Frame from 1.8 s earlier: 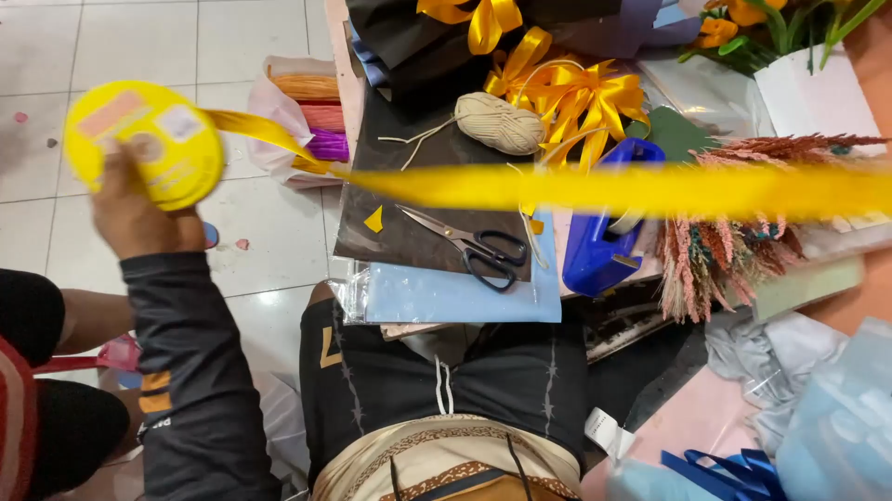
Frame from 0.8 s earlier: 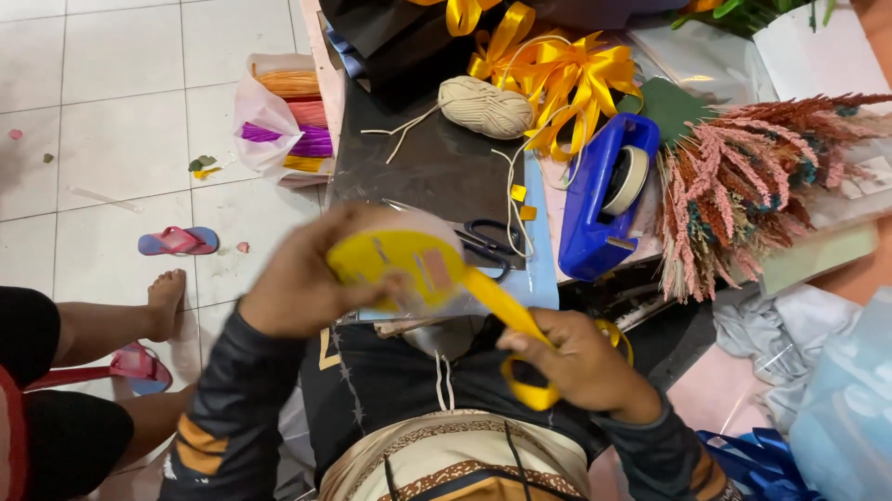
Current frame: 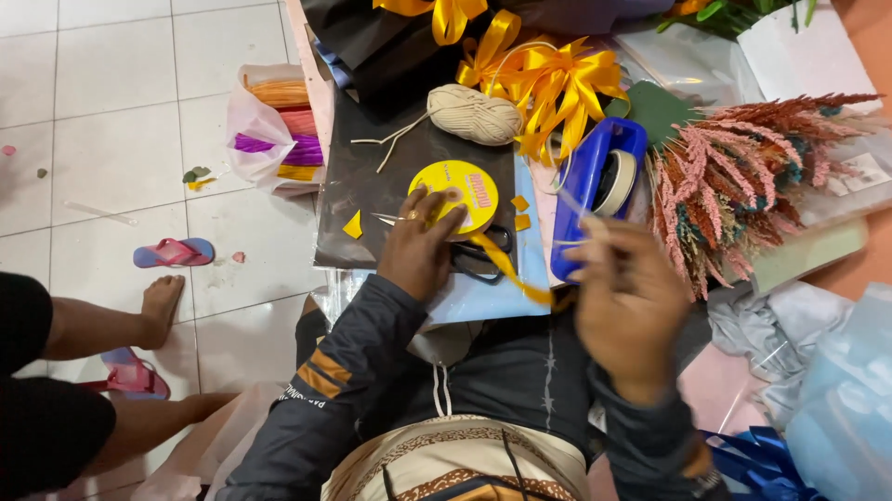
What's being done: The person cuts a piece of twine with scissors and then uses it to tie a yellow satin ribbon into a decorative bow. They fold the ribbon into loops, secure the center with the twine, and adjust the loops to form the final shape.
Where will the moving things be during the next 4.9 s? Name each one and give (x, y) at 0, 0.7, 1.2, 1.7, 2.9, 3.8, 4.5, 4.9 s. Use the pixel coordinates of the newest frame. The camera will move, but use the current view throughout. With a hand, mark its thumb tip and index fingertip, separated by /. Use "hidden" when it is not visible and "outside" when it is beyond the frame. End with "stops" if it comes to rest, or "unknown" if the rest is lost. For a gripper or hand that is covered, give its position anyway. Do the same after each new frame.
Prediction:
yellow ribbon spool: (454, 199) (450, 182) stops
dark-handled scissors: (471, 250) (471, 250) (471, 250) (471, 250) (445, 239) (493, 267) (456, 314) (453, 302)
ball of beige twine: (474, 114) (474, 114) (474, 114) (462, 110) (497, 119) stops
piece of beige twine: (574, 212) (313, 399) (229, 405) (227, 345) (280, 255) (182, 299) (111, 399) (98, 413)
left hand: (445, 236)/(463, 209) (407, 437)/(426, 424) (277, 454)/(337, 392) (348, 397)/(398, 374) (272, 297)/(288, 274) (31, 330)/(102, 317) outside outside
right hand: (598, 246)/(603, 239) (509, 350)/(507, 332) (451, 249)/(464, 213) (467, 168)/(459, 143) (496, 262)/(496, 228) (501, 299)/(515, 249) (473, 320)/(477, 343) (470, 307)/(473, 332)

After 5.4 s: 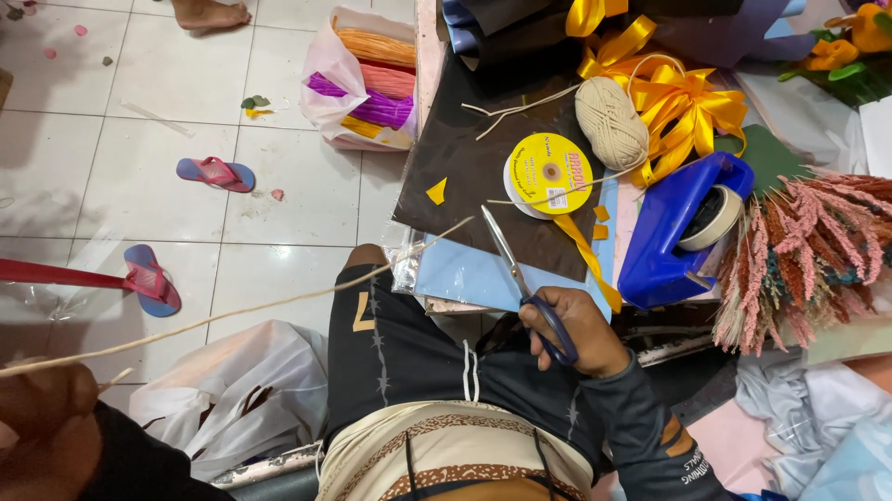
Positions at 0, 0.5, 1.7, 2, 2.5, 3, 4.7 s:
yellow ribbon spool: (549, 174) (549, 174) (549, 174) (550, 172) (575, 161) (732, 25) (662, 195)
yellow satin ribbon: (590, 262) (590, 262) (590, 262) (575, 227) (574, 199) (708, 324) (273, 206)
dark-handled scissors: (528, 295) (514, 234) (540, 241) stops
piece of beige twine: (237, 312) hidden hidden (683, 218) stops
left hand: (77, 416)/(5, 437) (215, 349)/(234, 359) (479, 116)/(460, 93) (534, 194)/(514, 153) (566, 176)/(545, 149) (571, 125)/(558, 69) unknown
right hand: (521, 307)/(528, 324) (501, 286)/(520, 243) (723, 167)/(730, 134) (556, 240)/(570, 205) (558, 222)/(580, 178) (603, 212)/(631, 166) (645, 217)/(632, 161)

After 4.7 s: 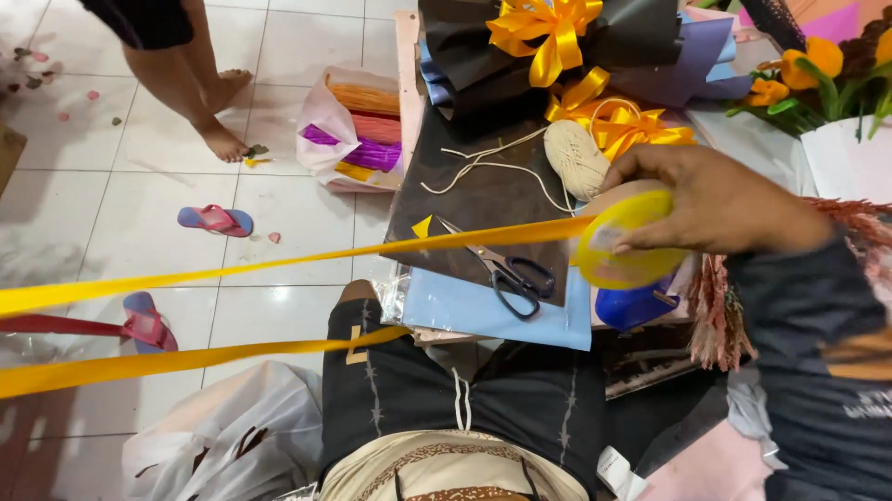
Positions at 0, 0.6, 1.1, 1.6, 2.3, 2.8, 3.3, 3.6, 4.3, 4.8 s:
yellow ribbon spool: (630, 237) (587, 242) stops
yellow satin ribbon: (279, 263) (430, 368) (561, 336) (541, 341) (518, 350) (517, 348) (530, 363) (534, 377) (527, 363) (526, 358)
right hand: (618, 257)/(603, 206) (442, 413)/(418, 292) (836, 345)/(830, 342) (617, 363)/(584, 389) (510, 392)/(497, 389) (531, 403)/(505, 389) (564, 343)/(547, 347) (554, 345)/(543, 351) (543, 363)/(537, 356) (531, 361)/(536, 351)

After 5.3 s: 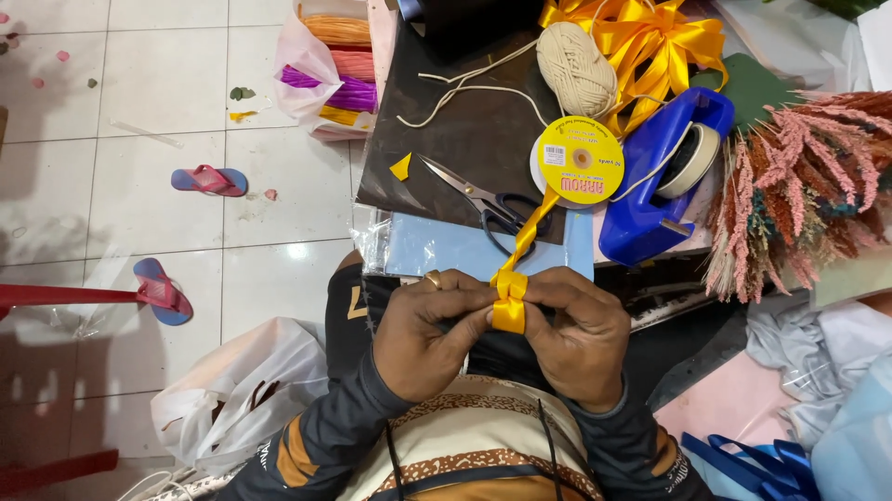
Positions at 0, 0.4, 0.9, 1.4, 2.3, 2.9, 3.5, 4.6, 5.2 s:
yellow satin ribbon: (509, 301) (497, 305) (500, 306) (500, 303) (513, 349) (503, 307) (504, 291) (497, 296) (500, 299)
left hand: (495, 307)/(506, 290) (493, 308)/(500, 297) (491, 307)/(498, 297) (488, 307)/(498, 297) (500, 364)/(506, 358) (467, 293)/(476, 276) (487, 305)/(488, 298) (489, 308)/(488, 303) (491, 317)/(493, 304)
right hand: (514, 304)/(517, 292) (509, 312)/(503, 302) (504, 308)/(510, 295) (515, 302)/(513, 295) (502, 273)/(507, 239) (554, 356)/(513, 257) (521, 294)/(524, 278) (512, 304)/(504, 296) (512, 318)/(507, 297)

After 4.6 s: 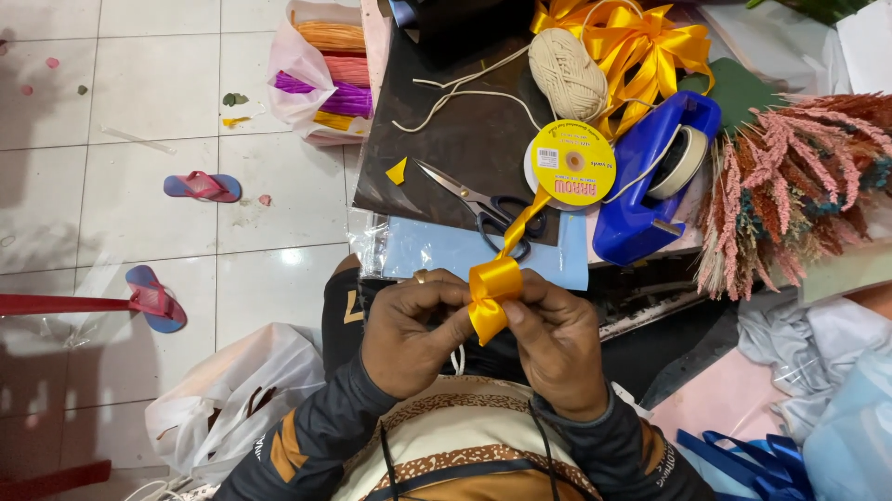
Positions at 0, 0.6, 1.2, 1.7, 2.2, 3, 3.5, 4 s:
left hand: (484, 308)/(484, 304) (487, 317)/(489, 305) (486, 322)/(489, 309) (491, 320)/(496, 311) (486, 316)/(492, 303) (491, 319)/(496, 313) (487, 330)/(488, 318) (484, 326)/(486, 319)
right hand: (507, 304)/(499, 296) (508, 318)/(502, 297) (511, 324)/(512, 300) (515, 318)/(508, 302) (504, 318)/(499, 306) (507, 323)/(501, 308) (506, 325)/(516, 310) (508, 330)/(501, 318)

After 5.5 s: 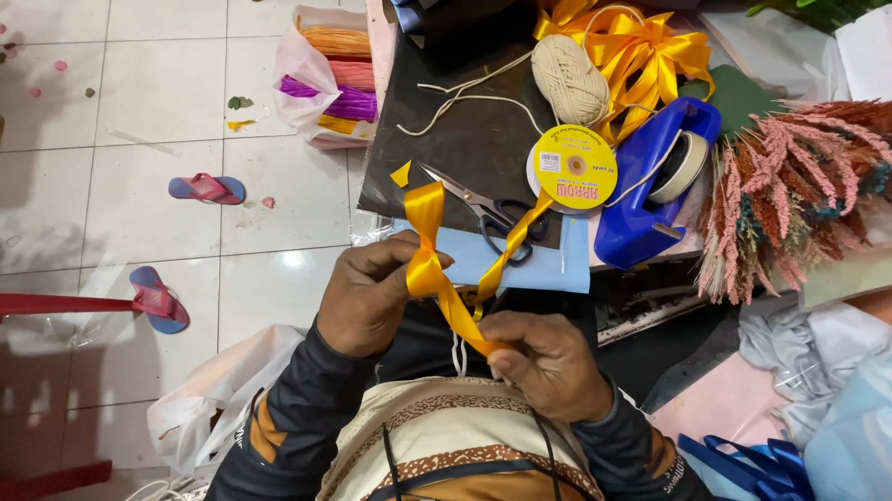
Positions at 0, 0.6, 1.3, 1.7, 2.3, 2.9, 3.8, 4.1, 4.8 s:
yellow satin ribbon: (429, 271) (450, 266) (416, 269) (493, 311) (494, 307) (497, 304) (488, 294) stops
left hand: (426, 263)/(439, 260) (443, 269)/(453, 274) (406, 275)/(422, 277) (474, 315)/(481, 318) (483, 318)/(487, 319) (489, 317)/(490, 313) (483, 305)/(487, 295) (484, 316)/(483, 304) (480, 319)/(481, 308)
right hand: (498, 356)/(480, 335) (467, 310)/(478, 284) (506, 329)/(489, 330) (502, 283)/(505, 277) (524, 297)/(511, 298) (520, 302)/(513, 302) (513, 315)/(501, 302) (503, 317)/(509, 304) (494, 318)/(495, 314)

